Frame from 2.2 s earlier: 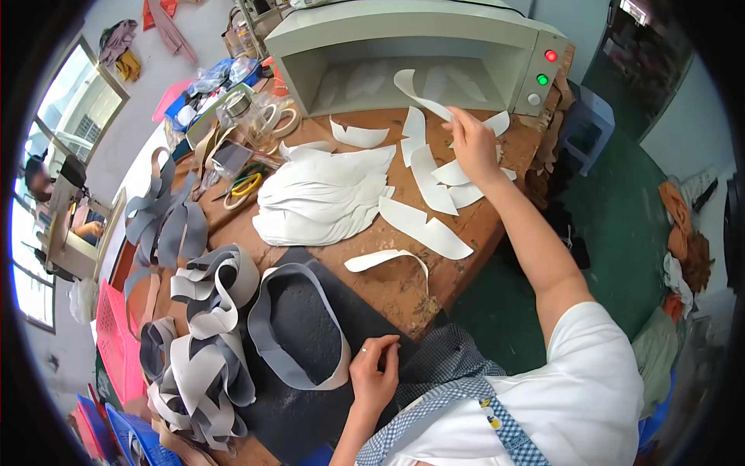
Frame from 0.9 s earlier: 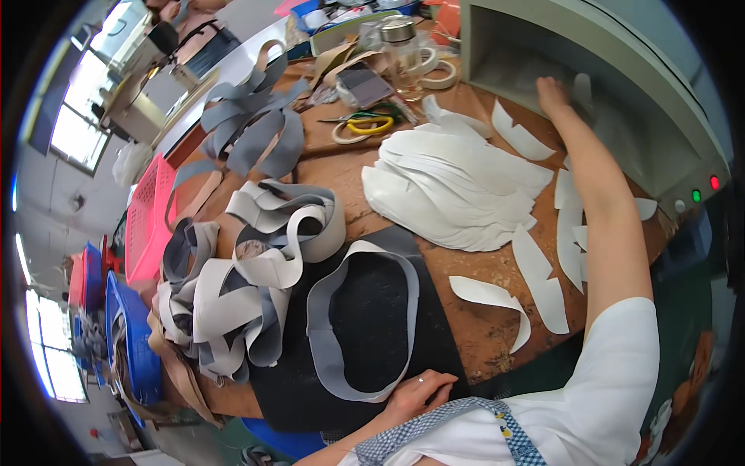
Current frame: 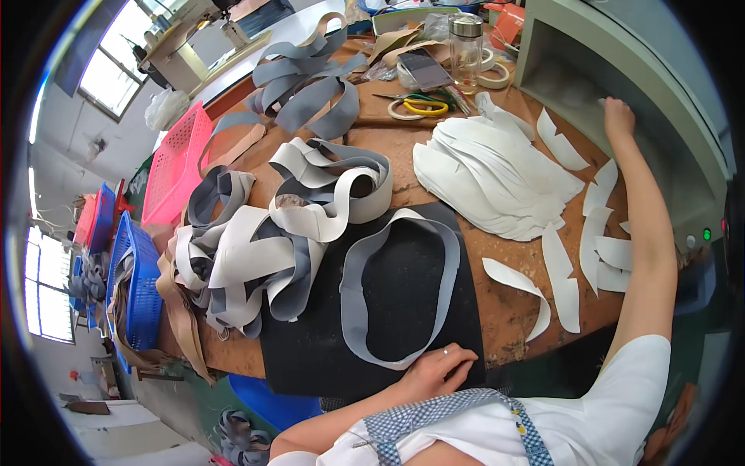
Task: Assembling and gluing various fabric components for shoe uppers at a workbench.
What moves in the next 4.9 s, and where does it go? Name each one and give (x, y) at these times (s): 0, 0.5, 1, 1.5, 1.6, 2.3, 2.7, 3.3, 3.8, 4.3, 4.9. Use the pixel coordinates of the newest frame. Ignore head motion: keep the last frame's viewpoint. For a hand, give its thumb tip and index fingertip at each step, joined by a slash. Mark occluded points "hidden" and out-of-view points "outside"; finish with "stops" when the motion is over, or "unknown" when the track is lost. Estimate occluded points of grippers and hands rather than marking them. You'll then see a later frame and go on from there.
white notched fabric piece: (603, 104) (607, 213) (467, 338) (486, 314) (482, 315) (475, 318) (474, 320) (477, 317) (468, 320) (473, 343) (467, 358)
grey fabric strip: (317, 107) (317, 107) (317, 107) (320, 105) (317, 106) (278, 122) (271, 109) (284, 87) (318, 130) (310, 143) (310, 143)
left hand: (468, 365)/(474, 358) (479, 384)/(489, 363) (468, 361)/(470, 341) (311, 102)/(294, 85) (303, 105)/(289, 95) (225, 146)/(225, 147) (208, 116)/(214, 116) (245, 50)/(249, 47) (307, 114)/(302, 91) (455, 389)/(460, 350) (441, 390)/(440, 367)
right hand: (609, 104)/(609, 106) (662, 213)/(653, 194) (471, 380)/(458, 325) (483, 320)/(475, 301) (476, 325)/(469, 307) (475, 323)/(468, 309) (475, 320)/(469, 306) (477, 317)/(471, 302) (486, 316)/(470, 297) (493, 344)/(478, 319) (476, 353)/(483, 326)

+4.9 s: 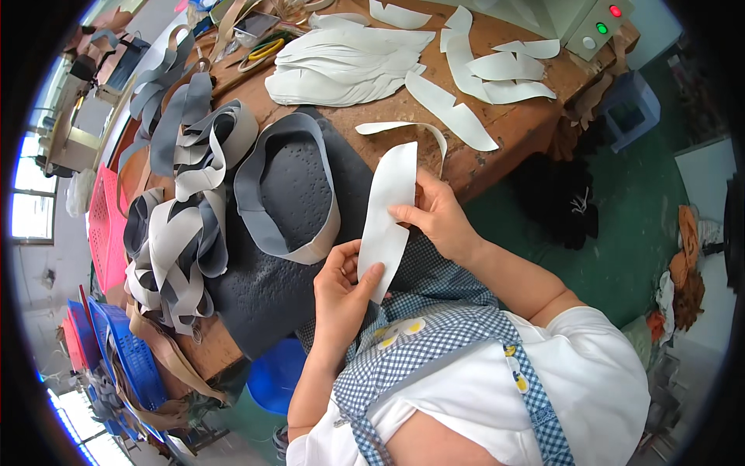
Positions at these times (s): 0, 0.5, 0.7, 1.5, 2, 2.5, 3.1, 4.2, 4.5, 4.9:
white notched fabric piece: (388, 219) (380, 225) (376, 227) (372, 235) (374, 234) (389, 264) (373, 206) (327, 206) (314, 211) (311, 223)
left hand: (381, 264)/(370, 244) (371, 269)/(362, 250) (368, 271)/(359, 252) (369, 287)/(362, 269) (335, 264)/(370, 262) (377, 310)/(375, 283) (322, 217)/(328, 205) (322, 243)/(324, 228) (306, 249)/(309, 233) (317, 248)/(316, 230)
right hand: (392, 209)/(385, 181) (386, 208)/(378, 186) (382, 209)/(373, 189) (371, 229)/(364, 206) (393, 258)/(367, 246) (395, 247)/(374, 263) (370, 216)/(358, 196) (328, 213)/(329, 181) (311, 207)/(309, 180) (310, 221)/(309, 192)

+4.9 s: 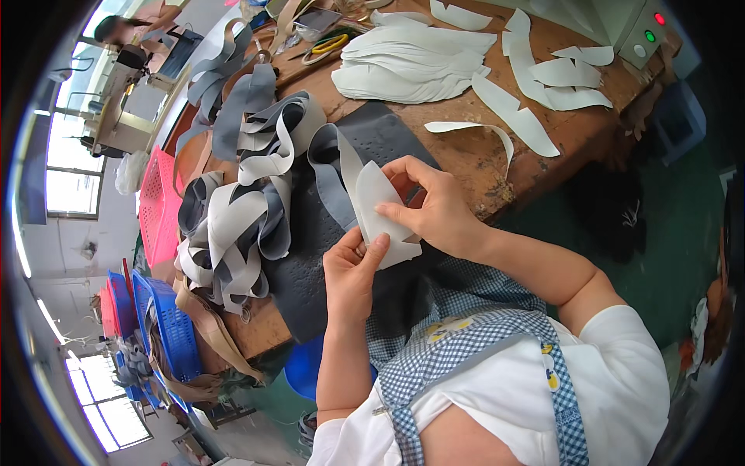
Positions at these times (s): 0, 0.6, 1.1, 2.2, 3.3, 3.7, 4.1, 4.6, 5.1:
white notched fabric piece: (382, 212) (378, 224) (384, 236) (428, 232) (412, 219) (403, 220) (409, 226) (408, 240) (390, 193)
grey and white fabric loop: (349, 186) (348, 192) (348, 195) (410, 176) (398, 171) (395, 175) (397, 173) (396, 184) (373, 167)
left hand: (385, 236)/(384, 220) (379, 240)/(378, 224) (395, 250)/(387, 223) (398, 214)/(397, 210) (408, 209)/(381, 179) (394, 210)/(367, 183) (401, 212)/(376, 187) (399, 217)/(401, 207) (350, 181)/(377, 182)
right hand: (382, 210)/(381, 183) (369, 204)/(368, 179) (371, 196)/(380, 169) (435, 236)/(422, 218) (420, 251)/(413, 237) (416, 242)/(408, 238) (417, 247)/(409, 241) (420, 257)/(410, 245) (415, 196)/(412, 211)

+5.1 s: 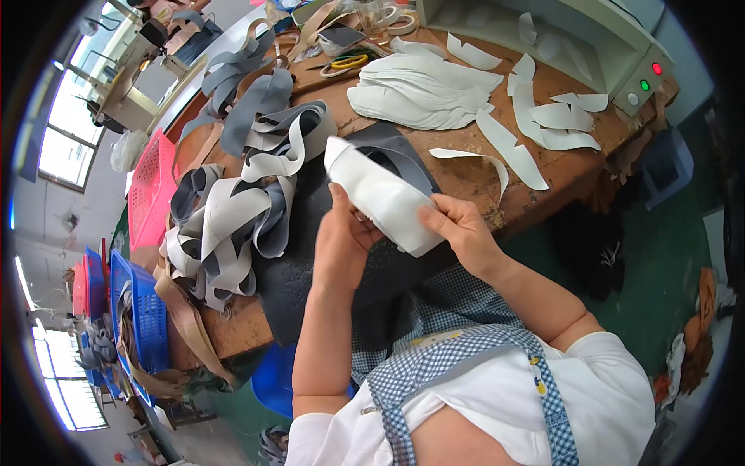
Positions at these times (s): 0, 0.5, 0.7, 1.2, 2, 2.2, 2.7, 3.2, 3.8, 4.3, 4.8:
white notched fabric piece: (393, 207) (377, 193) (372, 187) (377, 222) (365, 234) (376, 235) (384, 222) (369, 243) (444, 247) (425, 239) (409, 232)
grey and white fabric loop: (382, 181) (367, 175) (362, 168) (363, 189) (375, 202) (379, 194) (377, 193) (378, 210) (361, 245) (356, 200) (362, 236)
left hand: (359, 191)/(381, 196) (401, 226)/(391, 202) (400, 225)/(385, 204) (353, 217)/(358, 213) (350, 233)/(362, 208) (378, 255)/(376, 230) (391, 257)/(385, 240) (361, 247)/(361, 221) (278, 246)/(279, 219) (303, 249)/(301, 232) (311, 266)/(267, 257)
right hand: (418, 212)/(412, 226) (403, 166)/(405, 195) (400, 158)/(392, 190) (386, 190)/(391, 213) (391, 230)/(401, 246) (386, 215)/(387, 226) (387, 169)/(375, 194) (400, 212)/(414, 225) (436, 267)/(414, 271) (409, 154)/(390, 161) (422, 147)/(395, 143)

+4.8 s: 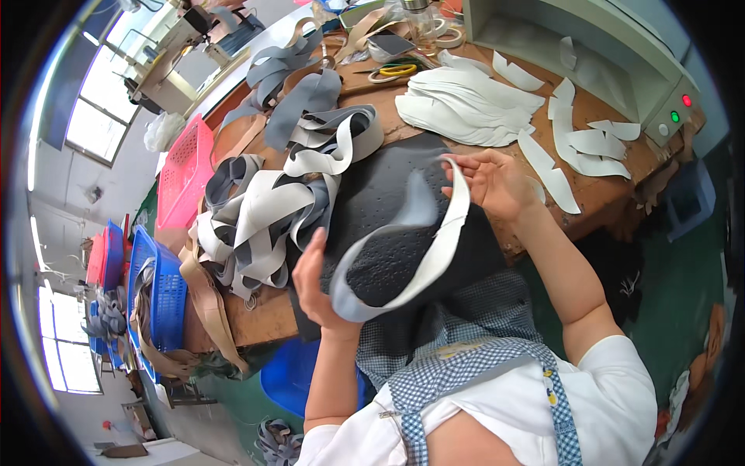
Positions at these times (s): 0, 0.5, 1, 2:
white notched fabric piece: (446, 242) (445, 236) (448, 237) (467, 188)
grey and white fabric loop: (402, 241) (414, 207) (431, 218) (427, 203)
left hand: (356, 264)/(314, 250) (386, 277)/(380, 247) (435, 298)/(444, 265) (339, 276)/(330, 264)
right hand: (470, 161)/(444, 154) (425, 128)/(414, 126) (454, 158)/(463, 145) (477, 165)/(472, 158)

